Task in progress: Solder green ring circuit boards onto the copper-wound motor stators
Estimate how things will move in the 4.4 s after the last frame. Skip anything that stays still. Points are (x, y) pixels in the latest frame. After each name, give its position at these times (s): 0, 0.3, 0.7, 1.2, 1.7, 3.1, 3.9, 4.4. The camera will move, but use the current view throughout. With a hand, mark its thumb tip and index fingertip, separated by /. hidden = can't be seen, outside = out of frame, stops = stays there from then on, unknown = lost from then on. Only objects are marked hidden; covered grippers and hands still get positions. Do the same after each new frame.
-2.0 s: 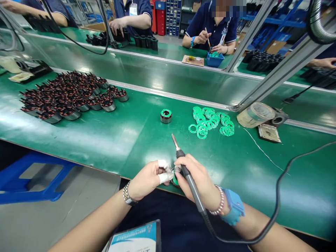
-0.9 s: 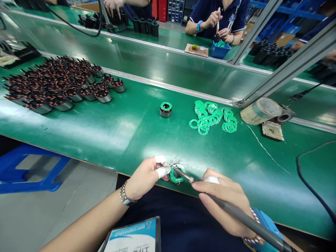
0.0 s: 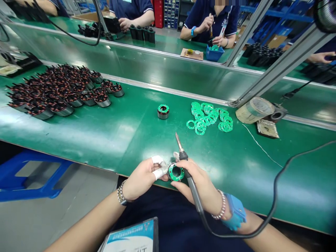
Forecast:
soldering iron: (191, 182) (192, 181) (192, 180) (192, 180) (198, 177) (201, 177) (201, 181) (201, 180)
stator with green ring board: (176, 172) (176, 172) (177, 172) (177, 170) (177, 171) (179, 168) (185, 170) (185, 171)
left hand: (170, 170)/(169, 171) (167, 171)/(168, 169) (163, 173)/(169, 171) (166, 181)/(173, 170) (171, 176)/(179, 168) (166, 168)/(174, 164) (170, 177)/(173, 165) (174, 169)/(177, 169)
right hand: (176, 184)/(176, 167) (178, 182)/(177, 166) (177, 182)/(177, 166) (177, 180)/(177, 165) (181, 182)/(181, 163) (186, 177)/(187, 165) (186, 179)/(188, 165) (186, 181)/(188, 168)

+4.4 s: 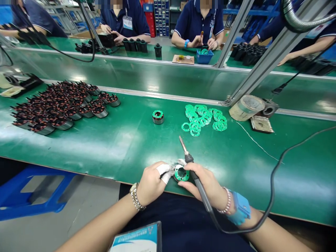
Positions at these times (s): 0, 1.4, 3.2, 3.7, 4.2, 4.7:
soldering iron: (197, 181) (257, 129) (208, 142) (209, 148) (206, 151) (202, 178)
stator with green ring board: (182, 174) (171, 80) (130, 72) stops
stator with green ring board: (158, 117) (167, 91) (133, 76) stops
copper-wound motor stator: hidden hidden (87, 109) (99, 116) (120, 132) (161, 169)
green ring circuit board: hidden hidden hidden (196, 142) (197, 144) (187, 168)
left hand: (171, 172)/(174, 172) (167, 100)/(167, 82) (94, 104)/(89, 102) (108, 117)/(106, 113) (125, 135)/(124, 127) (161, 185)/(155, 153)
right hand: (183, 184)/(184, 170) (246, 118)/(247, 118) (197, 145)/(202, 138) (200, 143)/(199, 136) (199, 148)/(195, 141) (191, 175)/(188, 167)

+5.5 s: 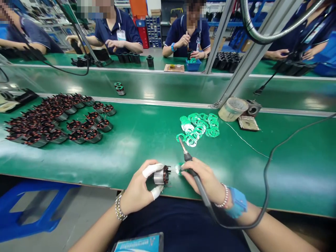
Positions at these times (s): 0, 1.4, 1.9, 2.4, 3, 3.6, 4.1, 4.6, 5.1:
soldering iron: (197, 181) (221, 178) (221, 180) (220, 178) (216, 174) (207, 169) (193, 174) (186, 174) (185, 173)
copper-wound motor stator: (162, 176) (167, 176) (167, 176) (167, 176) (171, 174) (170, 170) stops
green ring circuit board: (178, 169) (181, 167) (181, 167) (181, 167) (191, 169) (186, 162) (175, 169) (171, 169) (171, 168)
left hand: (161, 185)/(165, 169) (164, 182)/(170, 169) (164, 182)/(170, 169) (164, 182)/(170, 169) (171, 184)/(172, 166) (172, 185)/(169, 159) (173, 178)/(171, 161) stops
right hand: (187, 173)/(183, 173) (201, 177)/(195, 174) (204, 179)/(198, 174) (203, 175)/(200, 167) (196, 170)/(196, 162) (188, 167)/(193, 152) (175, 178)/(178, 157) (170, 179)/(169, 161) (169, 177)/(168, 162)

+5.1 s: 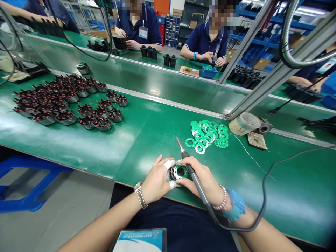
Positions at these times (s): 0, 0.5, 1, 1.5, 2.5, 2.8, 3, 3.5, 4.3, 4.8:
soldering iron: (196, 180) (203, 181) (192, 182) (194, 178) (222, 202) (226, 204) (225, 203) (222, 197) (196, 189) (224, 207)
left hand: (179, 182)/(179, 163) (172, 181)/(174, 164) (165, 181)/(166, 180) (171, 166)/(169, 164) (174, 168)/(171, 172) (174, 169)/(170, 172) (174, 169)/(171, 171) (174, 168)/(170, 172) (173, 174)/(171, 177) (173, 174)/(171, 178)
right hand: (178, 180)/(179, 165) (182, 185)/(185, 164) (177, 182)/(177, 166) (181, 182)/(180, 165) (200, 189)/(195, 183) (203, 194)/(196, 187) (201, 193)/(193, 186) (199, 186)/(194, 178) (180, 186)/(184, 172) (202, 194)/(197, 184)

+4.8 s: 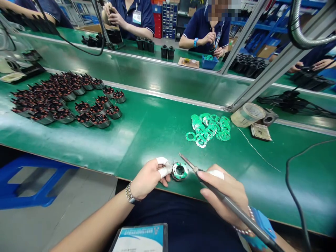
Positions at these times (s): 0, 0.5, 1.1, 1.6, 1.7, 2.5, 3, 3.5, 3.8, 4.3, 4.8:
soldering iron: (226, 200) (227, 197) (220, 187) (199, 181) (198, 183) (194, 179) (201, 176) (200, 175) (216, 176) (231, 198) (230, 205)
left hand: (174, 168)/(171, 172) (173, 167)/(171, 173) (173, 167)/(171, 172) (172, 179)/(172, 180) (171, 177)/(172, 178) (182, 174)/(178, 174) (180, 172)/(177, 175) (180, 172)/(177, 174) (177, 167)/(174, 170) stops
right hand: (203, 187)/(198, 177) (202, 187)/(194, 183) (198, 180)/(193, 174) (184, 178)/(183, 165) (184, 178)/(184, 164) (184, 170)/(178, 165) (187, 169)/(183, 160) (184, 170)/(182, 162) (196, 165)/(196, 163) (208, 187)/(198, 180) (205, 190)/(194, 186)

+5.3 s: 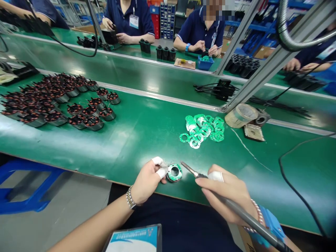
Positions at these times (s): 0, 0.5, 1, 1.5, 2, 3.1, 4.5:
soldering iron: (227, 202) (256, 139) (187, 181) (187, 182) (186, 183) (189, 182) (192, 181)
left hand: (167, 169)/(165, 172) (168, 168)/(166, 172) (169, 172)/(167, 174) (161, 174)/(166, 170) (162, 176)/(167, 172) stops
right hand: (207, 188)/(197, 182) (243, 126)/(242, 123) (172, 184)/(176, 166) (172, 184)/(175, 167) (171, 183)/(175, 168) (175, 188)/(176, 169) (179, 186)/(179, 169)

